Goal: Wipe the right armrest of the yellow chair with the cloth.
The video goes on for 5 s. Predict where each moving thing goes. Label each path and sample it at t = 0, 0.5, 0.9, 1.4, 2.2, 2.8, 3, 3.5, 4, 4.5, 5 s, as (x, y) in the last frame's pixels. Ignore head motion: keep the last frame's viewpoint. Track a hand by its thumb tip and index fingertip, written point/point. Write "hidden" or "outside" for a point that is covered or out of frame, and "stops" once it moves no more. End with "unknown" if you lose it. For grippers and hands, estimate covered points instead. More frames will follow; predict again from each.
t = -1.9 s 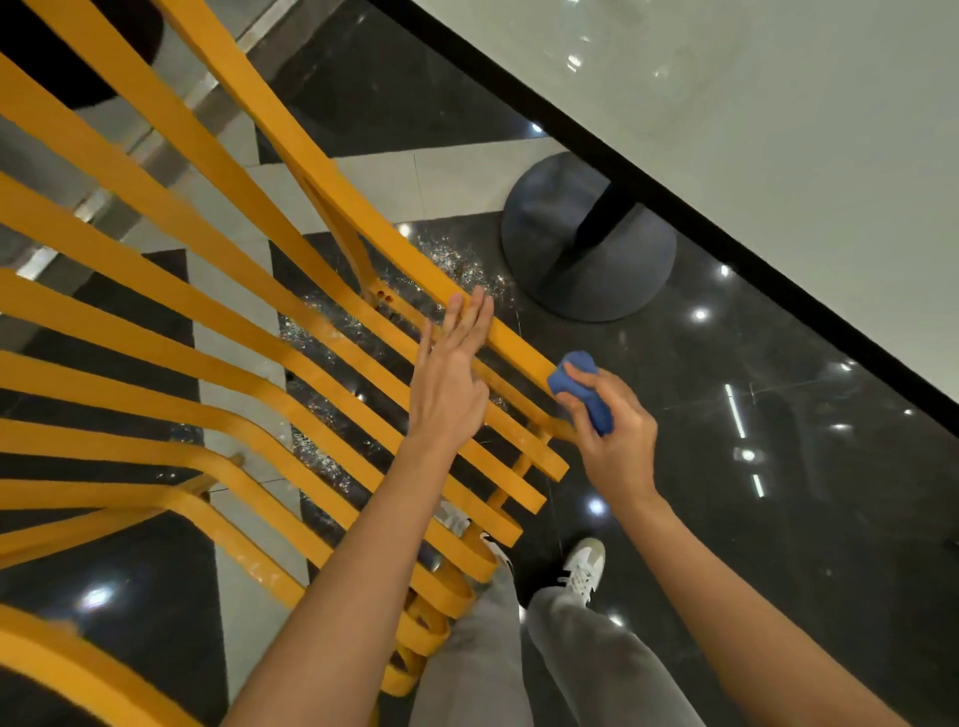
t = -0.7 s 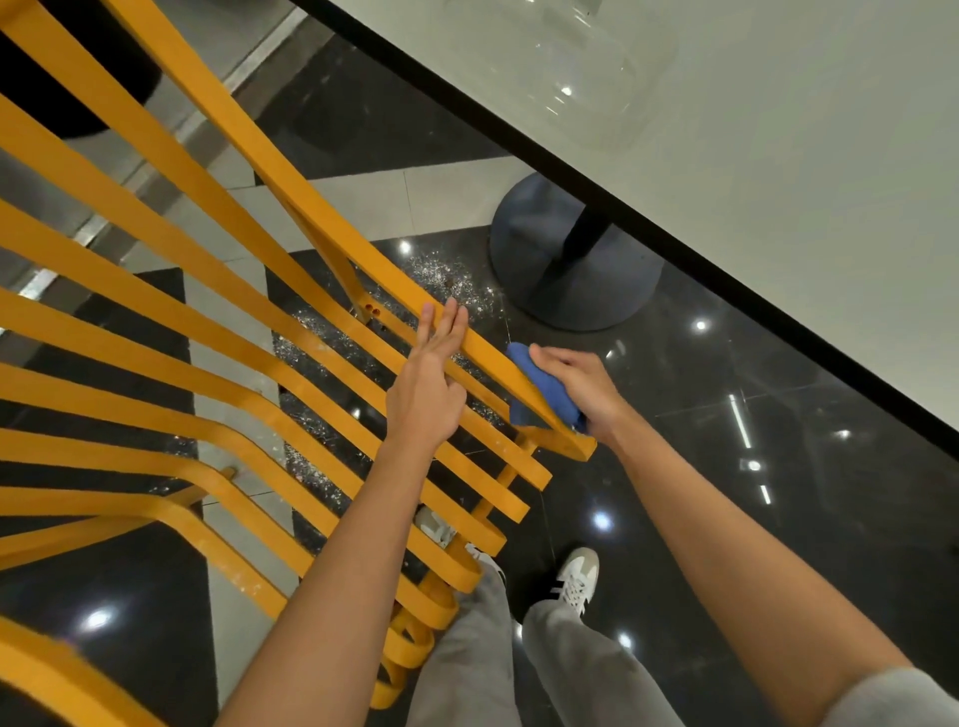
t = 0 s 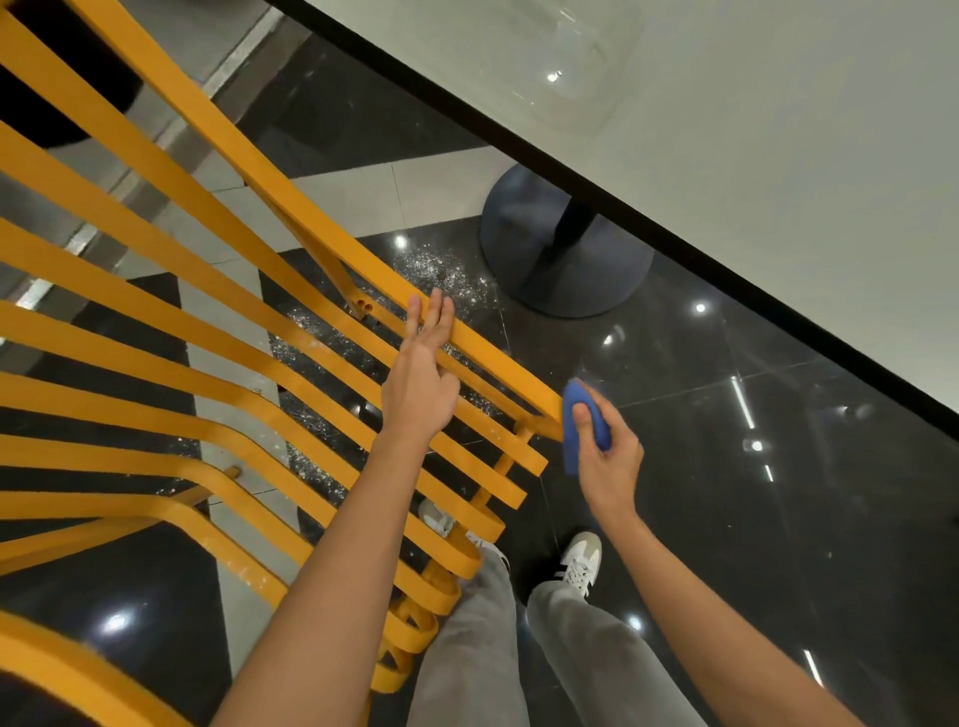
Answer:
blue cleaning cloth: (581, 420) (508, 357) (582, 410) (578, 446) (618, 454) (643, 511) (641, 511) (656, 548) (592, 432) (584, 433) (574, 407)
left hand: (435, 368)/(447, 289) (429, 365)/(443, 289) (432, 370)/(445, 288) (434, 373)/(445, 290) (458, 375)/(462, 319) (617, 485)/(638, 500) (636, 525)/(634, 510) (644, 545)/(625, 517) (512, 365)/(492, 330) (512, 368)/(485, 336) (510, 368)/(485, 336)
right hand: (575, 405)/(578, 383) (508, 358)/(510, 335) (591, 405)/(586, 390) (597, 411)/(591, 415) (640, 432)/(624, 427) (631, 529)/(628, 518) (638, 575)/(638, 558) (646, 547)/(621, 504) (612, 413)/(604, 413) (590, 438)/(593, 406) (578, 398)/(560, 381)

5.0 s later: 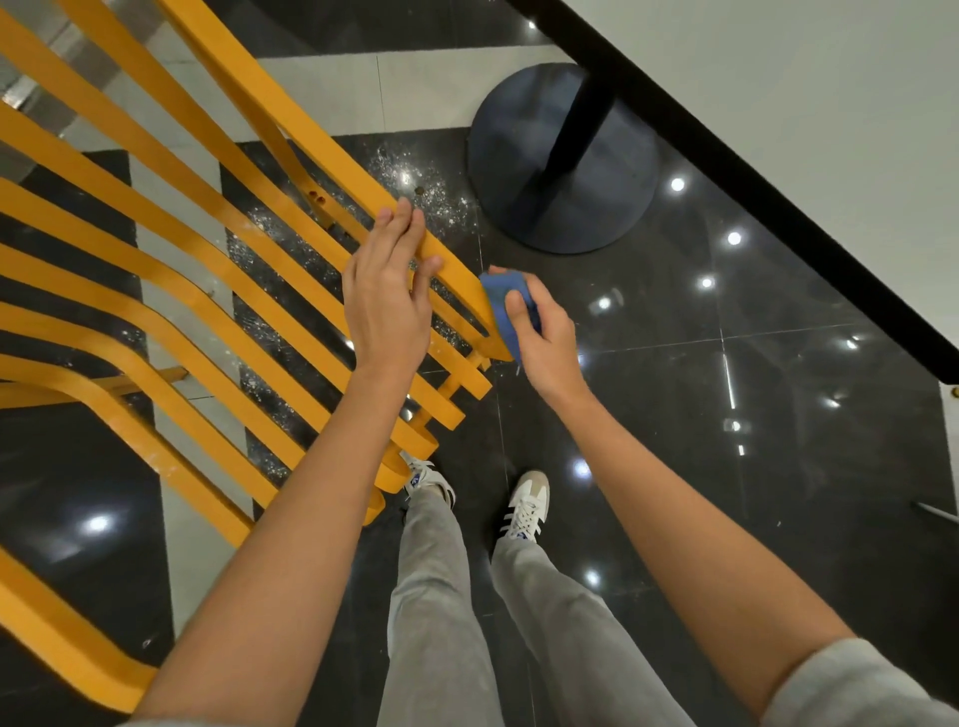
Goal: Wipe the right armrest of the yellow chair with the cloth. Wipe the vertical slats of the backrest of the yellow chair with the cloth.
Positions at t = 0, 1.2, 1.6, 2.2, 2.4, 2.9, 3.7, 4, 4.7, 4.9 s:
blue cleaning cloth: (508, 307) (458, 229) (366, 246) (303, 186) (423, 267) (496, 314) (394, 240) (390, 259) (186, 76) outside
left hand: (435, 249)/(412, 210) (394, 276)/(405, 207) (348, 215)/(367, 210) (320, 181)/(315, 178) (443, 262)/(406, 259) (518, 316)/(461, 290) (400, 243)/(372, 230) (399, 254)/(395, 249) (186, 57)/(200, 71) outside/(174, 15)
right hand: (511, 295)/(497, 277) (414, 225)/(451, 169) (379, 198)/(363, 203) (409, 222)/(395, 195) (413, 223)/(401, 202) (412, 222)/(401, 203) (393, 180)/(401, 211) (378, 202)/(394, 208) (273, 104)/(253, 53) (268, 98)/(241, 35)

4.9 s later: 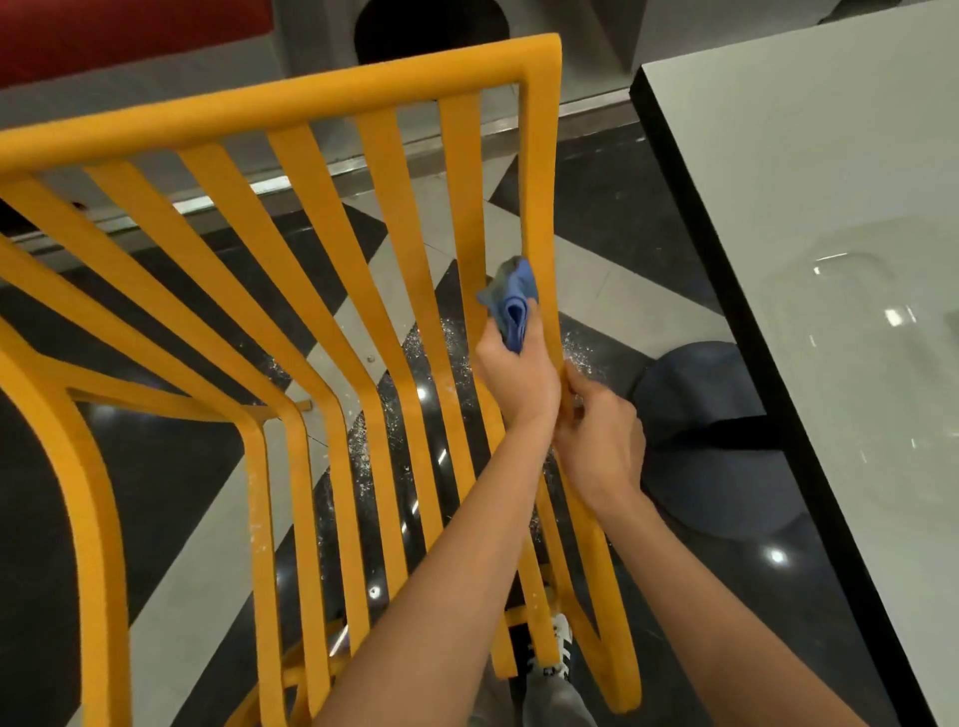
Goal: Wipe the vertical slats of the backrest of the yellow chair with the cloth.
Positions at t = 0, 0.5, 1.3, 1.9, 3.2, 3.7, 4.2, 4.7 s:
blue cleaning cloth: (509, 298) (510, 302) (503, 309) (513, 287) (564, 155) (572, 207) (571, 305) (578, 369)
left hand: (528, 304)/(534, 322) (519, 315)/(516, 304) (516, 324)/(516, 316) (523, 305)/(522, 303) (528, 184)/(521, 164) (489, 192)/(521, 172) (499, 216)/(522, 194) (502, 278)/(528, 255)
right hand: (557, 400)/(567, 347) (557, 396)/(555, 364) (557, 402)/(562, 359) (555, 403)/(563, 356) (564, 150)/(557, 135) (545, 203)/(547, 197) (558, 306)/(545, 323) (561, 319)/(564, 343)

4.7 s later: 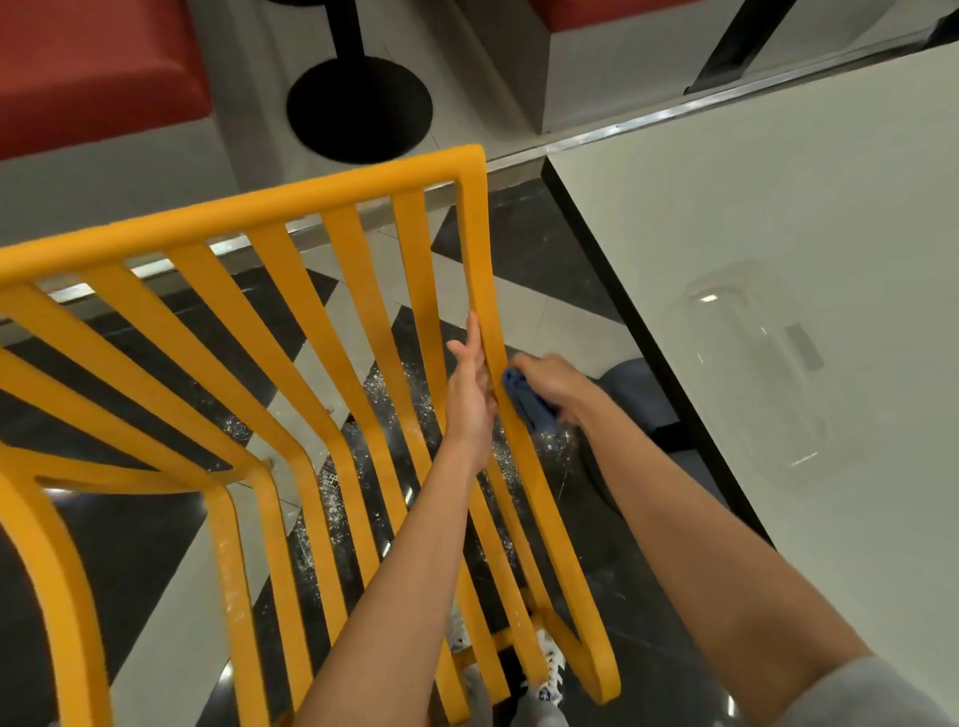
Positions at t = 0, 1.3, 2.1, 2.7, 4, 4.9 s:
blue cleaning cloth: (529, 402) (551, 521) (543, 512) (546, 515) (473, 390) (348, 185)
left hand: (458, 334)/(476, 311) (500, 448)/(509, 424) (519, 517)/(538, 504) (509, 506)/(522, 491) (481, 370)/(479, 358) (140, 275)/(106, 214)
right hand: (510, 360)/(515, 380) (533, 539)/(549, 480) (532, 528)/(539, 473) (528, 526)/(539, 471) (490, 369)/(478, 355) (345, 204)/(321, 178)

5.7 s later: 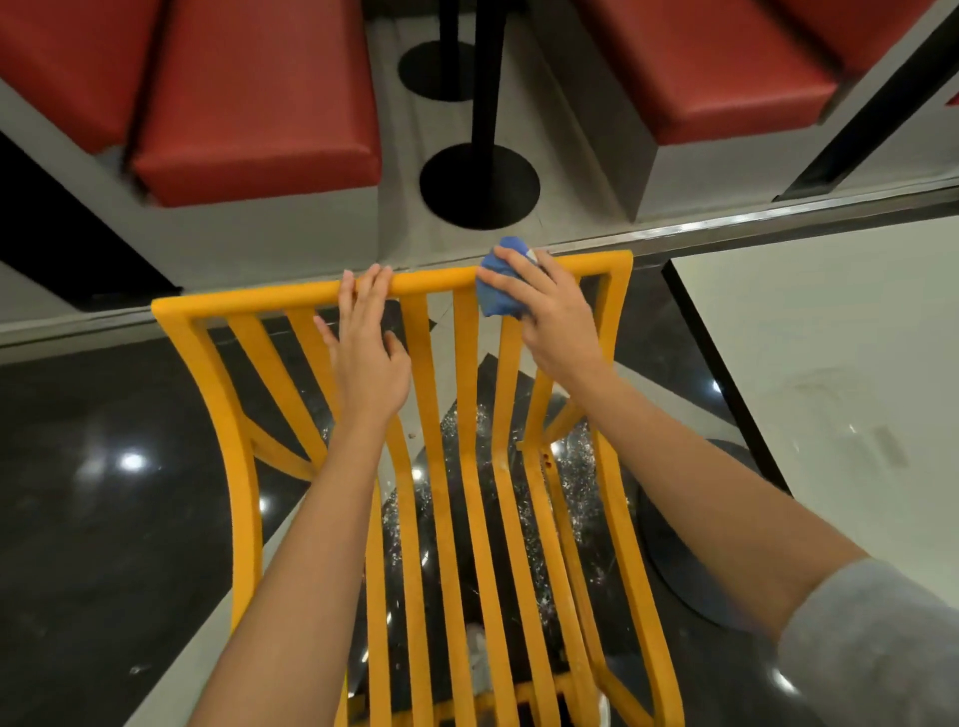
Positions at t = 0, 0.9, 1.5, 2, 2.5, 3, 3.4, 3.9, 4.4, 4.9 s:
blue cleaning cloth: (503, 277) (507, 264) (423, 285) (375, 279) (317, 267) (328, 293) (329, 288) (281, 291) (223, 375) (121, 381)
left hand: (382, 333)/(382, 264) (344, 326)/(317, 266) (336, 336)/(312, 270) (329, 278)/(355, 279) (330, 284)/(284, 227) (344, 333)/(345, 260) (343, 325)/(343, 253) (294, 333)/(295, 261) (270, 380)/(201, 355) (118, 376)/(85, 378)
right hand: (519, 307)/(491, 269) (503, 271)/(498, 243) (424, 297)/(402, 268) (368, 289)/(357, 221) (412, 318)/(417, 248) (426, 322)/(417, 250) (412, 349)/(416, 257) (420, 333)/(419, 256) (291, 331)/(248, 260) (286, 335)/(254, 273)

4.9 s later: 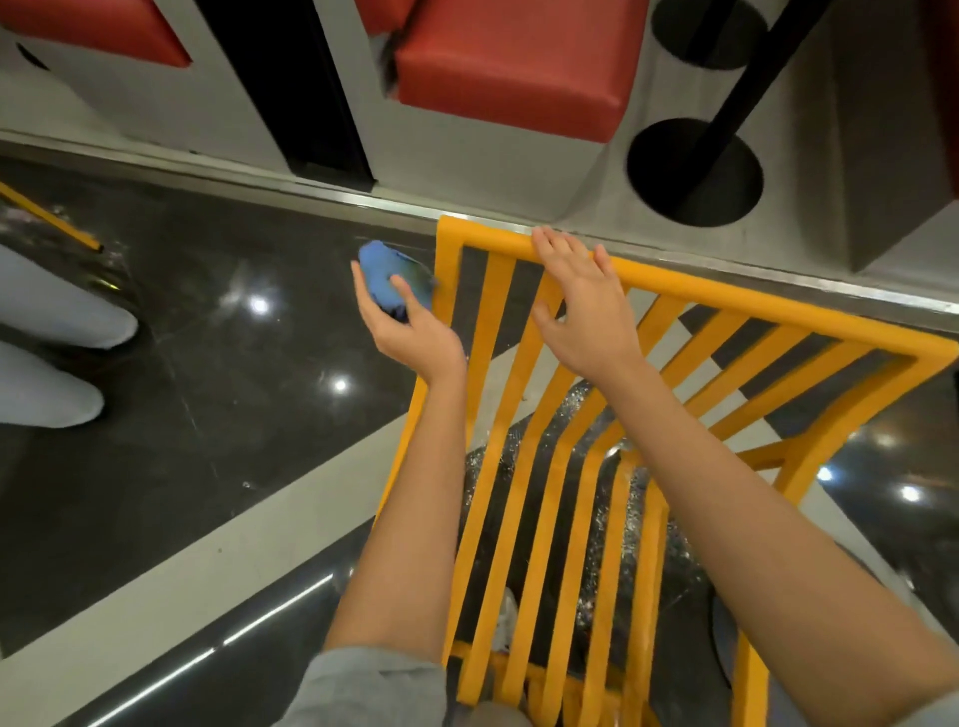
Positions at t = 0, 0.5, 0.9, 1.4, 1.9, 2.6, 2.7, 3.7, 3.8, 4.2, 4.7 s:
blue cleaning cloth: (393, 279) (419, 254) (423, 269) (426, 270) (407, 378) (359, 526) (350, 556) (346, 643) (357, 654) (386, 565) (396, 540)
left hand: (396, 275)/(365, 265) (423, 256)/(430, 244) (434, 270)/(434, 253) (439, 274)/(429, 255) (417, 380)/(418, 359) (372, 535)/(374, 511) (358, 553)/(365, 536) (334, 614)/(352, 598) (328, 627)/(362, 608) (333, 652)/(344, 625) (274, 671)/(340, 628)
right hand: (543, 292)/(543, 221) (541, 296)/(543, 226) (541, 298)/(543, 226) (541, 301)/(542, 227) (482, 355)/(476, 299) (421, 412)/(429, 410) (423, 414)/(433, 409) (320, 699)/(330, 601) (334, 699)/(334, 617) (389, 593)/(366, 558) (400, 560)/(379, 525)

